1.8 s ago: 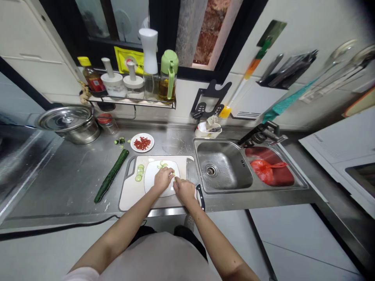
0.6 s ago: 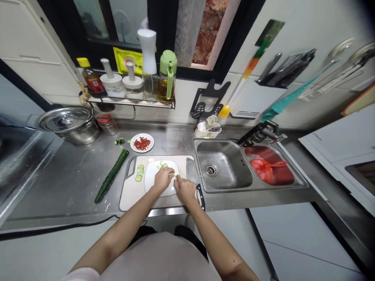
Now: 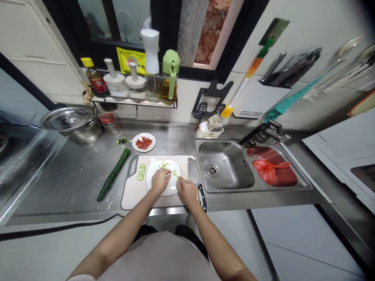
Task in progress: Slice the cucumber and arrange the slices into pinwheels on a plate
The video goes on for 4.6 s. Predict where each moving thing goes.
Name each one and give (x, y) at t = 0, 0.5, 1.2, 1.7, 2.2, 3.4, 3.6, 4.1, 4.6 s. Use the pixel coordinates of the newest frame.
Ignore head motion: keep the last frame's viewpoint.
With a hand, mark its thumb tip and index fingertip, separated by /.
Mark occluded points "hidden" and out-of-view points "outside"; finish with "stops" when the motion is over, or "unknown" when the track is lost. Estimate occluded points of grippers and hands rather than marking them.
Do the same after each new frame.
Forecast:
thin cucumber slice: (140, 177) (140, 177) (140, 177) (140, 177) (140, 177) (161, 174) stops
left hand: (169, 174)/(171, 173) (170, 173)/(172, 172) (131, 178)/(130, 176) (139, 178)/(134, 176) (140, 177)/(138, 176) (158, 175)/(159, 173) (158, 174)/(160, 174) (159, 176)/(160, 173) (161, 174)/(161, 168)
right hand: (179, 182)/(179, 178) (179, 182)/(180, 179) (189, 177)/(188, 175) (194, 179)/(192, 177) (189, 179)/(188, 178) (162, 173)/(162, 176) (163, 173)/(163, 176) (161, 171)/(162, 174) (165, 174)/(165, 176)

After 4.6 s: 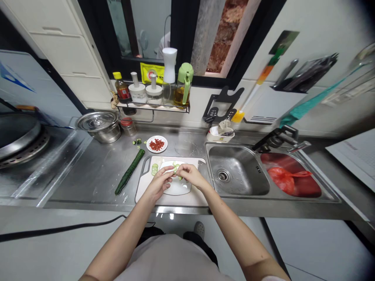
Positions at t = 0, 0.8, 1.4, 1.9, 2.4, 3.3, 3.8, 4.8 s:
thin cucumber slice: (175, 172) (184, 174) stops
left hand: (174, 171)/(174, 167) (186, 176)/(181, 173) (184, 178)/(183, 176) (183, 177)/(183, 175) stops
right hand: (178, 172)/(178, 174) (185, 173)/(188, 173) (189, 175)/(189, 175) (189, 175)/(189, 175) (189, 175)/(190, 175) (189, 179)/(187, 175) (188, 179)/(187, 172) (189, 174)/(189, 173)

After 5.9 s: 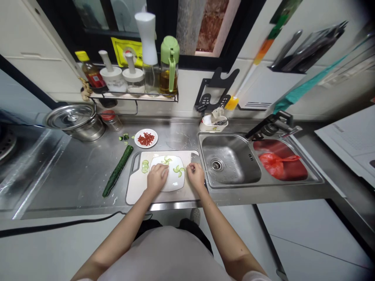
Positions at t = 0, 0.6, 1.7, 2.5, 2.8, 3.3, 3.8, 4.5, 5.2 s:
thin cucumber slice: (145, 169) (145, 169) (145, 169) (145, 169) (145, 167) (158, 163) (163, 165) stops
left hand: (167, 169)/(168, 167) (175, 178)/(178, 172) (135, 168)/(136, 166) (145, 171)/(143, 169) (145, 167)/(144, 167) (157, 161)/(157, 159) (161, 163)/(162, 161) (161, 164)/(164, 162) (162, 166)/(161, 164)
right hand: (189, 166)/(188, 166) (184, 169)/(184, 170) (204, 168)/(203, 168) (195, 172)/(195, 173) (190, 171)/(190, 171) (162, 161)/(161, 160) (165, 162)/(164, 166) (167, 162)/(165, 165) (166, 166)/(164, 170)

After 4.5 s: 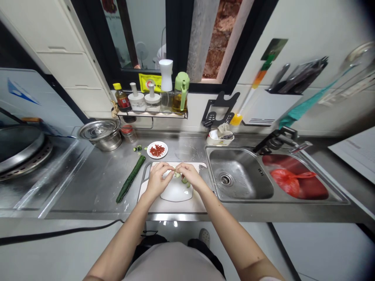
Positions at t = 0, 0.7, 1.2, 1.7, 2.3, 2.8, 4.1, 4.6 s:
thin cucumber slice: (176, 173) (174, 174) (173, 172) (174, 172) (174, 177) (174, 189) (173, 192) (174, 194)
left hand: (173, 171)/(175, 170) (173, 173)/(172, 172) (172, 175)/(170, 169) (174, 175)/(170, 168) (174, 180)/(173, 173) (173, 191)/(173, 185) (171, 190)/(173, 189) (171, 191)/(173, 190)
right hand: (178, 170)/(176, 172) (176, 174)/(175, 178) (176, 175)/(175, 179) (177, 176)/(177, 179) (176, 181)/(177, 184) (176, 192)/(176, 192) (175, 195)/(174, 194) (175, 196)/(175, 195)

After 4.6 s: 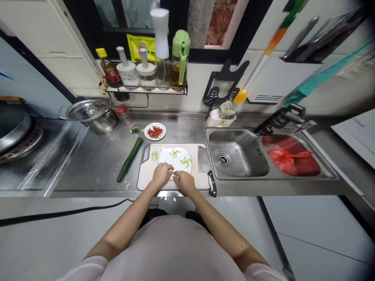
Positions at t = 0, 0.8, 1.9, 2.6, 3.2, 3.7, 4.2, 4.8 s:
thin cucumber slice: (154, 158) (154, 158) (154, 158) (154, 156) (158, 153) (170, 151) (173, 153) (174, 153)
left hand: (171, 171)/(173, 170) (171, 171)/(173, 170) (166, 165)/(168, 165) (157, 158)/(152, 157) (159, 152)/(155, 151) (170, 152)/(168, 148) (171, 152)/(171, 151) (171, 152)/(172, 153)
right hand: (175, 175)/(174, 174) (175, 176)/(175, 175) (189, 170)/(185, 169) (194, 169)/(191, 169) (191, 167)/(188, 167) (173, 149)/(171, 150) (175, 149)/(174, 153) (175, 150)/(176, 153)

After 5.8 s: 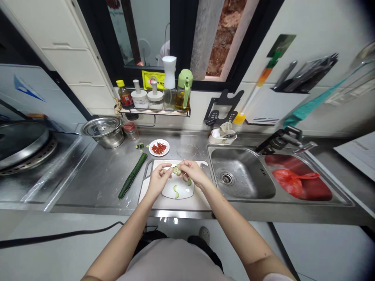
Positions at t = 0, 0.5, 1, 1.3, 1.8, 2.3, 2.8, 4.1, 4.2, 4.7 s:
thin cucumber slice: (176, 169) (175, 170) (174, 175) (175, 186) stops
left hand: (173, 167)/(172, 165) (175, 172)/(173, 165) (176, 178)/(174, 172) (176, 187)/(173, 185) (173, 191)/(173, 190) stops
right hand: (177, 166)/(178, 169) (175, 171)/(178, 174) (175, 176)/(177, 178) (175, 185)/(177, 185) (177, 188)/(177, 189) stops

